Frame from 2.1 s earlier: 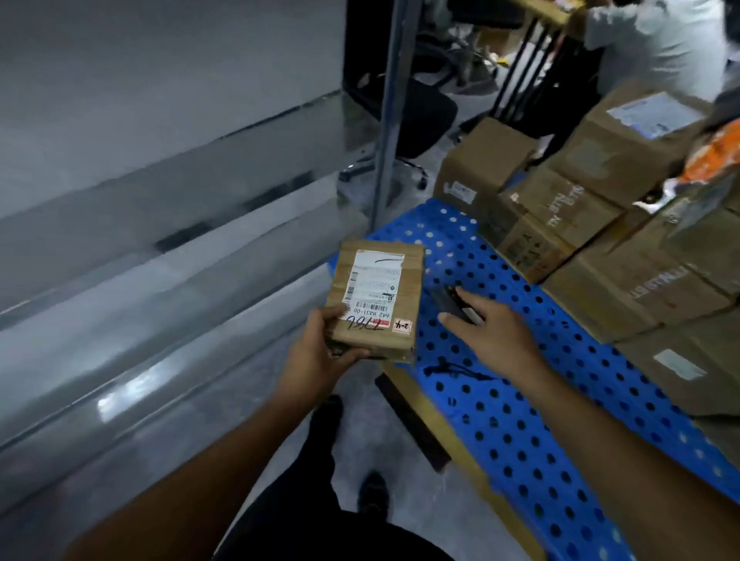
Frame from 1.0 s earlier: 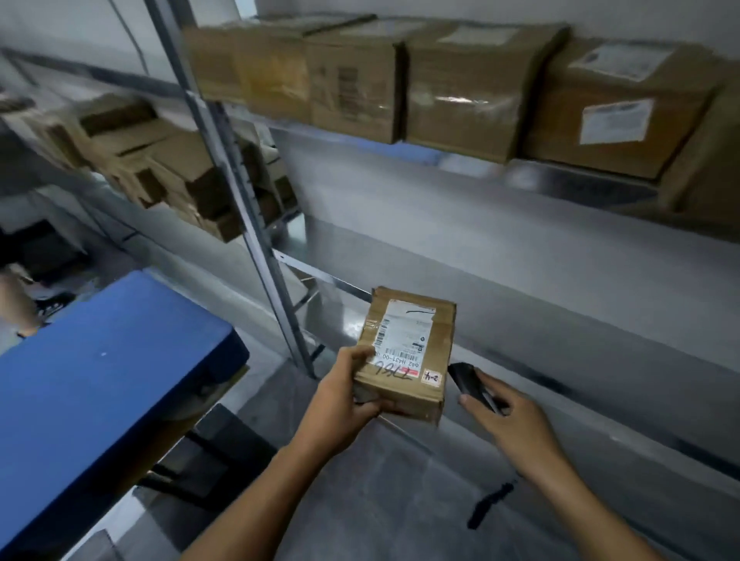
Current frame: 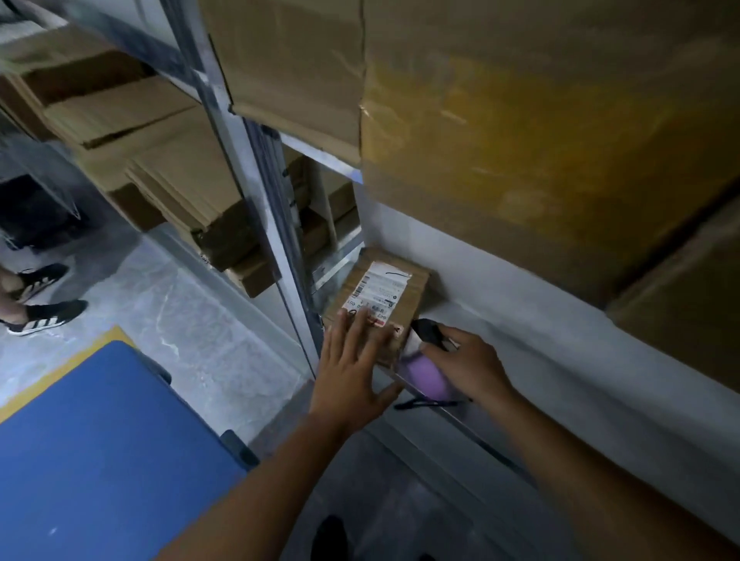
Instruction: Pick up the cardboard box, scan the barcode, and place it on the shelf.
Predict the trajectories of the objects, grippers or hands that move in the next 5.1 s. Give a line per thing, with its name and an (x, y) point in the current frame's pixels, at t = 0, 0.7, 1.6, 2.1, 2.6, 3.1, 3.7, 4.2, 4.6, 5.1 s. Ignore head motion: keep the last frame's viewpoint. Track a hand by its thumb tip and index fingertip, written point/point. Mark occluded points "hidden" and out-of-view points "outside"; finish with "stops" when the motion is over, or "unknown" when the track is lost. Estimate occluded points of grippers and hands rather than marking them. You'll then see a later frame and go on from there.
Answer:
black handheld barcode scanner: (432, 335) (520, 437) hidden hidden hidden hidden hidden hidden hidden hidden
cardboard box with handwritten number and small sticker: (379, 301) (367, 285) hidden hidden hidden hidden hidden hidden hidden hidden
left hand: (403, 383)/(385, 318) (393, 368)/(373, 309) unknown
right hand: (422, 342)/(430, 325) (500, 447)/(526, 410) unknown

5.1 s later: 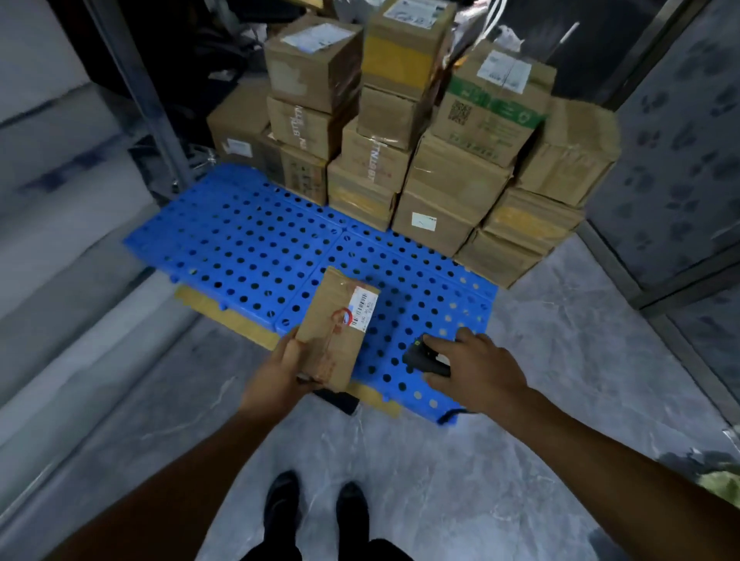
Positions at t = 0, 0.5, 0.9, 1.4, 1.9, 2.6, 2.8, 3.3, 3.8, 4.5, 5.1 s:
black handheld barcode scanner: (425, 359) (255, 399) outside outside hidden hidden hidden outside outside (125, 230) (218, 169)
narrow cardboard box with red circle tape: (338, 327) (170, 430) outside hidden hidden hidden hidden hidden hidden hidden hidden
left hand: (323, 384)/(301, 340) (220, 487)/(153, 474) outside unknown
right hand: (425, 371)/(425, 331) (245, 420)/(247, 371) outside unknown

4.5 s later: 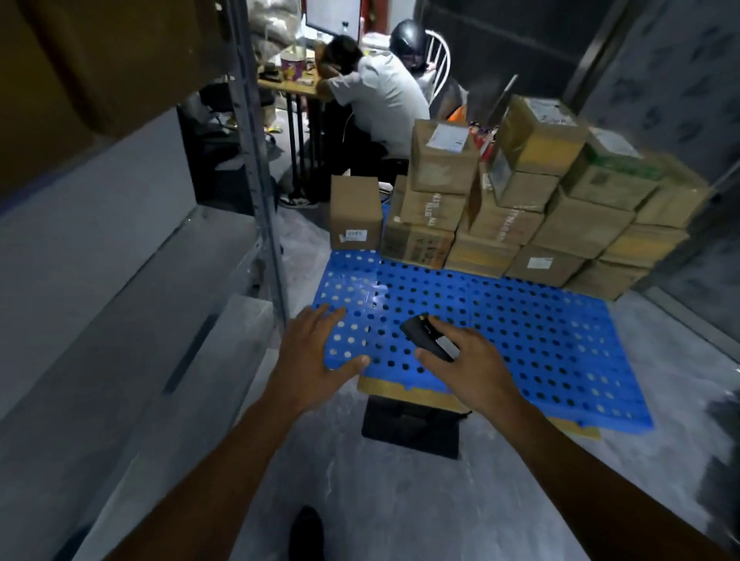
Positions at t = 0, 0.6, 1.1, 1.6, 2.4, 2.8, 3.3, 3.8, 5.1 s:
black handheld barcode scanner: (429, 338) (403, 261) (402, 256) (407, 293) (443, 331) (437, 324) (438, 333) (465, 337) (477, 322)
larger plain cardboard box with white labels: (355, 212) (355, 212) (355, 209) (345, 276) (364, 298) (359, 298) (378, 307) (400, 307) (413, 298)
left hand: (366, 357)/(342, 312) (359, 249)/(337, 218) (354, 233)/(346, 212) (342, 314)/(331, 287) (403, 339)/(384, 300) (379, 331)/(362, 298) (404, 344)/(394, 311) (435, 359)/(426, 312) (414, 338)/(386, 297)
right hand: (417, 348)/(432, 312) (395, 266)/(406, 246) (395, 258)/(403, 245) (401, 298)/(409, 281) (436, 336)/(444, 318) (429, 327)/(436, 312) (430, 336)/(438, 321) (456, 340)/(466, 326) (470, 329)/(474, 309)

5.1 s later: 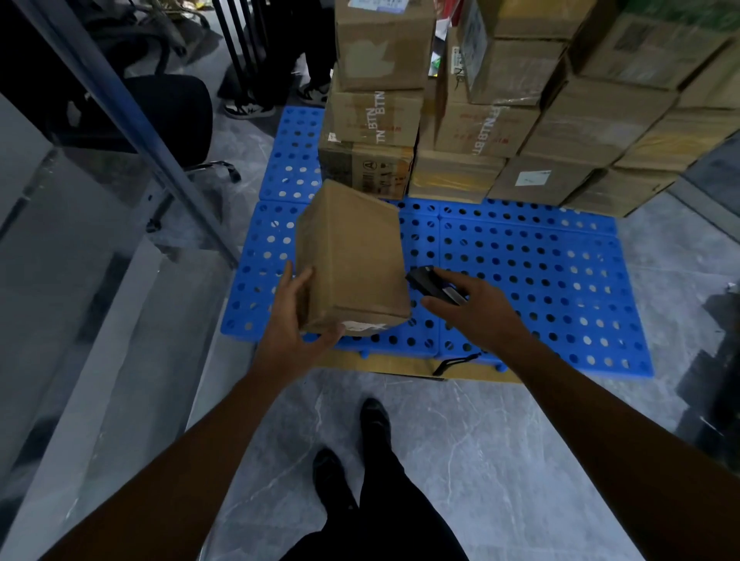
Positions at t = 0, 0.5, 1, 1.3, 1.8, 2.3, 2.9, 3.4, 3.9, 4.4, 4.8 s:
black handheld barcode scanner: (436, 286) (428, 286) (397, 284) (411, 279) (399, 300) (308, 499) hidden hidden hidden hidden outside
larger plain cardboard box with white labels: (351, 260) (354, 254) (361, 254) (363, 241) (311, 250) (195, 384) outside outside outside outside outside
left hand: (347, 324)/(310, 266) (329, 319)/(303, 279) (355, 324)/(319, 270) (348, 327)/(316, 278) (319, 371)/(287, 329) outside unknown
right hand: (425, 298)/(434, 265) (416, 299)/(427, 264) (386, 299)/(394, 258) (404, 300)/(412, 252) (399, 325)/(385, 266) (317, 544)/(281, 465) unknown

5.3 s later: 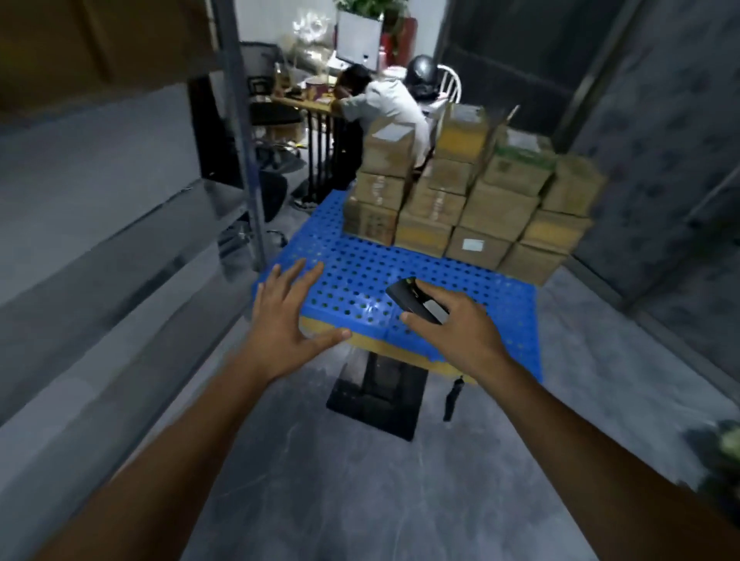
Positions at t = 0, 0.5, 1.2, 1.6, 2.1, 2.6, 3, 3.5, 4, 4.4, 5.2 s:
black handheld barcode scanner: (417, 302) (479, 197) (496, 184) (485, 220) (430, 282) (417, 274) (413, 265) (427, 271) (416, 287) (378, 309) outside
cardboard box with yellow tape and scribbled label: (462, 132) (462, 132) (463, 126) (435, 168) (384, 278) (377, 279) (373, 271) (369, 274) (301, 316) (251, 361) outside
left hand: (346, 331)/(321, 265) (420, 203)/(408, 169) (463, 142)/(455, 116) (437, 201)/(424, 171) (388, 309)/(376, 280) (372, 314)/(369, 288) (367, 309)/(365, 278) (372, 319)/(367, 283) (316, 363)/(301, 334) (265, 413)/(246, 379) outside
right hand: (402, 311)/(420, 274) (466, 201)/(484, 181) (487, 182)/(502, 173) (477, 221)/(483, 210) (425, 286)/(426, 273) (414, 279)/(414, 263) (410, 269)/(408, 254) (428, 276)/(417, 260) (421, 290)/(400, 276) (383, 313)/(359, 298) outside

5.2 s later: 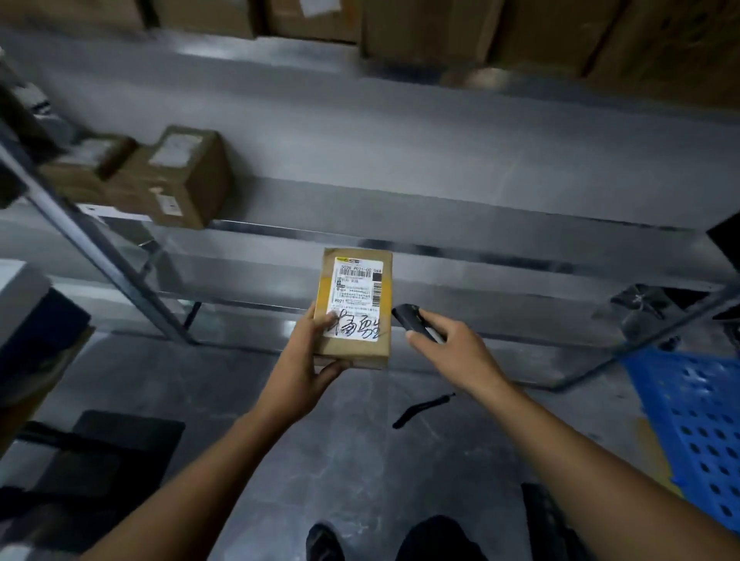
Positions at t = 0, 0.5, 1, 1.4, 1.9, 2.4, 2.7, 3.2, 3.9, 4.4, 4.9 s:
black handheld barcode scanner: (416, 324) (308, 246) (281, 199) (273, 189) (337, 216) (547, 354) (698, 479) outside outside outside outside
cardboard box with yellow tape and scribbled label: (354, 305) (241, 220) (221, 177) (219, 158) (220, 163) hidden hidden hidden hidden hidden hidden
left hand: (347, 364)/(336, 315) (252, 272)/(235, 230) (236, 233)/(224, 199) (253, 213)/(233, 177) (297, 227)/(303, 192) (473, 323)/(500, 271) (612, 414)/(633, 365) outside outside outside outside
right hand: (409, 328)/(418, 304) (298, 249)/(312, 232) (273, 201)/(281, 191) (264, 192)/(275, 181) (322, 214)/(348, 207) (530, 347)/(572, 348) (676, 465)/(733, 479) outside outside outside outside

